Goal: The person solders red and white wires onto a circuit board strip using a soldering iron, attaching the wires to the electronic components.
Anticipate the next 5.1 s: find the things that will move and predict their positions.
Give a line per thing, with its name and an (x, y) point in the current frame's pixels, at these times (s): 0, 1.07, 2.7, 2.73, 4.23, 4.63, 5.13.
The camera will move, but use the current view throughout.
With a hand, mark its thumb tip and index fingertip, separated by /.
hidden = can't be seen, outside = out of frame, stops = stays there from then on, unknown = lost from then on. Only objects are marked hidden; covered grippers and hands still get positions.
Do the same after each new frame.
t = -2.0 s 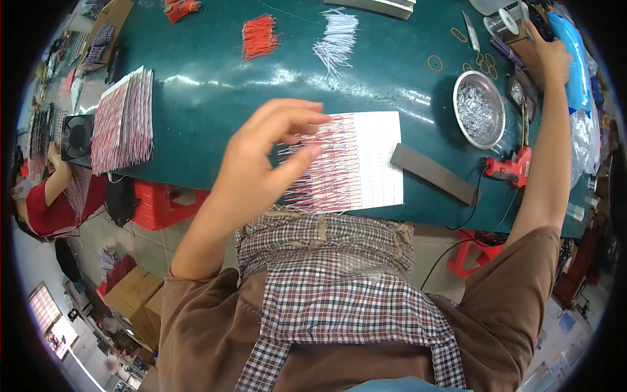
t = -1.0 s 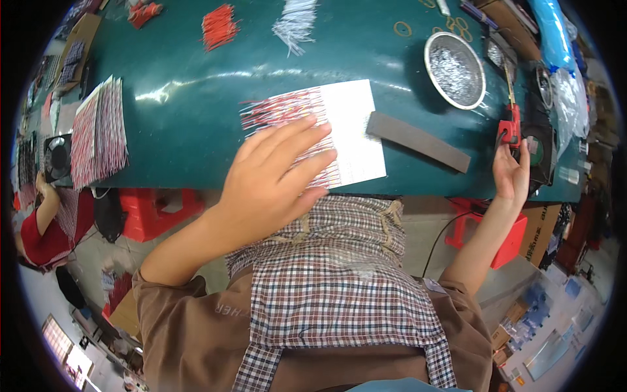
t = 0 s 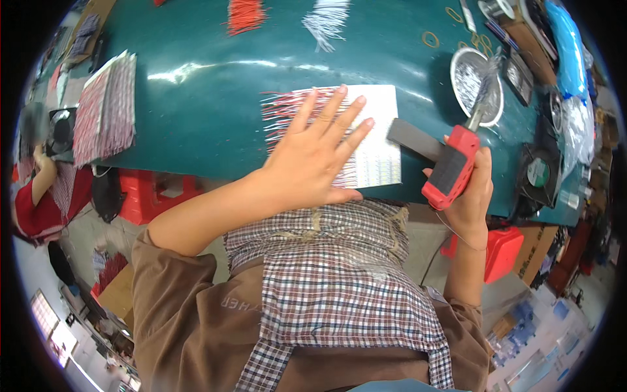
red soldering gun: (456, 162) hidden (530, 186) (531, 184) (469, 151) (471, 184) (482, 195)
handful of red wires: hidden hidden (251, 17) (253, 18) (413, 159) (391, 187) (345, 99)
left hand: (355, 197)/(372, 122) (280, 44)/(284, 34) (247, 18)/(247, 15) (250, 26)/(251, 21) (405, 172)/(415, 179) (381, 192)/(381, 190) (317, 109)/(325, 99)
right hand: (439, 170)/(468, 144) (596, 253)/(608, 242) (479, 202)/(497, 173) (485, 199)/(501, 172) (371, 127)/(383, 112) (405, 186)/(425, 158) (447, 233)/(453, 190)

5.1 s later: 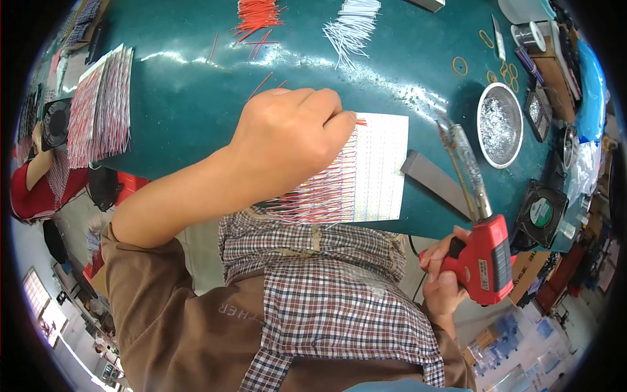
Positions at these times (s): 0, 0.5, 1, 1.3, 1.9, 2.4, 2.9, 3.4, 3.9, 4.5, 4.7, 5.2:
red soldering gun: (486, 253) (457, 239) (452, 231) (450, 233) (478, 236) (509, 162) (513, 156) (514, 157) (512, 165) (503, 207) (480, 235) (451, 243)
handful of red wires: (360, 122) (368, 122) (368, 121) (368, 123) hidden hidden hidden hidden hidden hidden (357, 132) (367, 134)
left hand: (328, 129)/(338, 120) (343, 125)/(349, 117) (343, 126)/(353, 117) (345, 128)/(350, 120) (349, 138)/(344, 132) (366, 136)/(352, 130) (367, 133)/(354, 129) (367, 130)/(356, 126) (367, 133)/(354, 133) (353, 148)/(345, 141) (341, 141)/(347, 132) (343, 138)/(361, 124)
right hand: (445, 272)/(457, 225) (413, 243)/(422, 223) (411, 236)/(413, 232) (412, 237)/(413, 235) (439, 228)/(438, 228) (476, 196)/(473, 185) (483, 171)/(488, 167) (484, 172)/(488, 165) (478, 187)/(485, 176) (470, 214)/(473, 188) (442, 242)/(450, 215) (412, 249)/(414, 235)

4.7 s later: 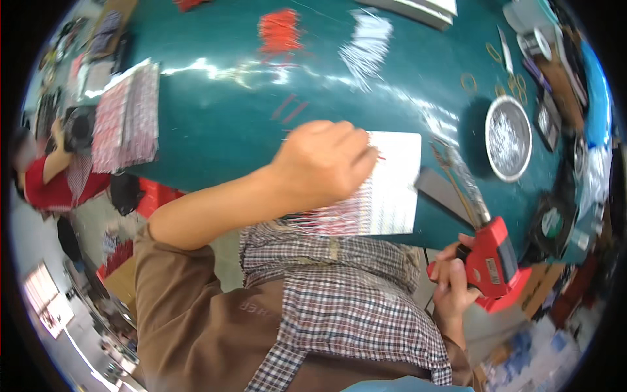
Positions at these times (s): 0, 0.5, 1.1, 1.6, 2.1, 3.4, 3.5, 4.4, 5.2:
red soldering gun: (490, 252) (463, 260) (459, 252) (465, 256) (464, 260) (463, 257) (462, 254) (471, 263) (468, 257)
handful of red wires: (378, 157) (387, 159) stops
left hand: (363, 164)/(369, 156) (366, 162)/(382, 149) (366, 158)/(384, 145) stops
right hand: (454, 259)/(462, 233) (426, 266)/(428, 252) (424, 258)/(426, 250) (430, 258)/(430, 256) (427, 263)/(429, 252) (427, 260)/(428, 251) (425, 259)/(426, 251) (431, 268)/(437, 253) (430, 259)/(429, 262)

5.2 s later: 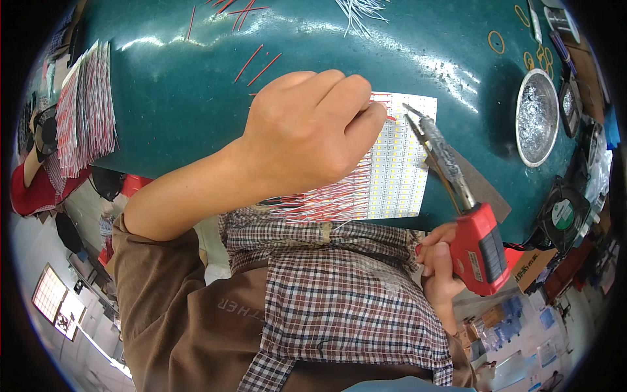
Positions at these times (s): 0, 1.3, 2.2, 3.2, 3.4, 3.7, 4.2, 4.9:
red soldering gun: (479, 243) (473, 258) (467, 248) (474, 253) stops
handful of red wires: (390, 118) (389, 126) (390, 126) (389, 140) stops
left hand: (357, 122)/(382, 103) (355, 125)/(384, 109) (360, 125)/(381, 113) (358, 136)/(380, 123) (359, 135)/(381, 124) (357, 135)/(381, 122) (355, 129)/(376, 122) unknown
right hand: (436, 241)/(434, 243) (429, 258)/(437, 237) (426, 247)/(425, 242) (432, 256)/(435, 245) stops

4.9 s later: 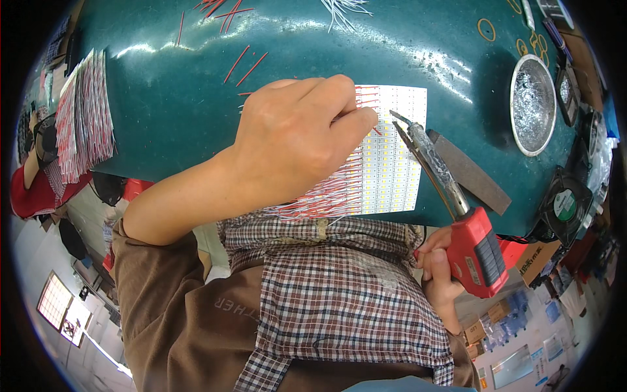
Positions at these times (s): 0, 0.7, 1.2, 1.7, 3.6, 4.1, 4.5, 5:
handful of red wires: (376, 134) (375, 135) (376, 137) (375, 139) (378, 145) (379, 145) (378, 145) (392, 154)
right hand: (432, 249)/(433, 242) (428, 254)/(431, 244) (427, 251)/(429, 250) (433, 255)/(435, 243) (429, 260)/(429, 257) (432, 259)/(432, 257) (433, 260)/(435, 255) (439, 259)/(439, 254)

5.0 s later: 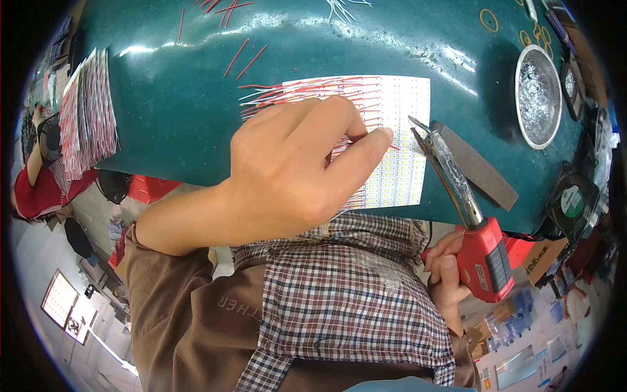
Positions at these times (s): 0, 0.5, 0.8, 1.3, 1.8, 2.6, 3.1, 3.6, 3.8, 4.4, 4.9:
red soldering gun: (485, 255) (472, 256) (471, 254) (476, 257) (476, 258) (472, 256) (476, 258) (481, 254) (480, 254) (472, 264) (467, 259)
handful of red wires: (393, 147) (378, 135) (378, 133) (377, 133) (369, 120) (378, 136) hidden hidden hidden hidden hidden
pair of short red wires: (244, 60) (244, 60) (244, 60) (244, 60) (244, 60) (244, 60) (244, 60) (244, 60) (256, 57) (325, 100) (378, 142)
left hand: (340, 149)/(376, 132) (341, 147)/(370, 134) (344, 145)/(373, 133) (341, 145)/(372, 131) (349, 141)/(369, 127) (347, 142)/(366, 135) (342, 144)/(363, 136) (252, 62)/(227, 55) (253, 66)/(235, 61) (340, 155)/(361, 146) (346, 151)/(365, 141)
right hand: (444, 256)/(444, 252) (429, 262)/(436, 244) (430, 262)/(432, 251) (433, 260)/(435, 254) (434, 263)/(440, 241) (430, 263)/(433, 255) (436, 261)/(438, 256) (444, 258)/(444, 251) (442, 259)/(442, 252) (431, 265)/(435, 253) (426, 264)/(429, 260)

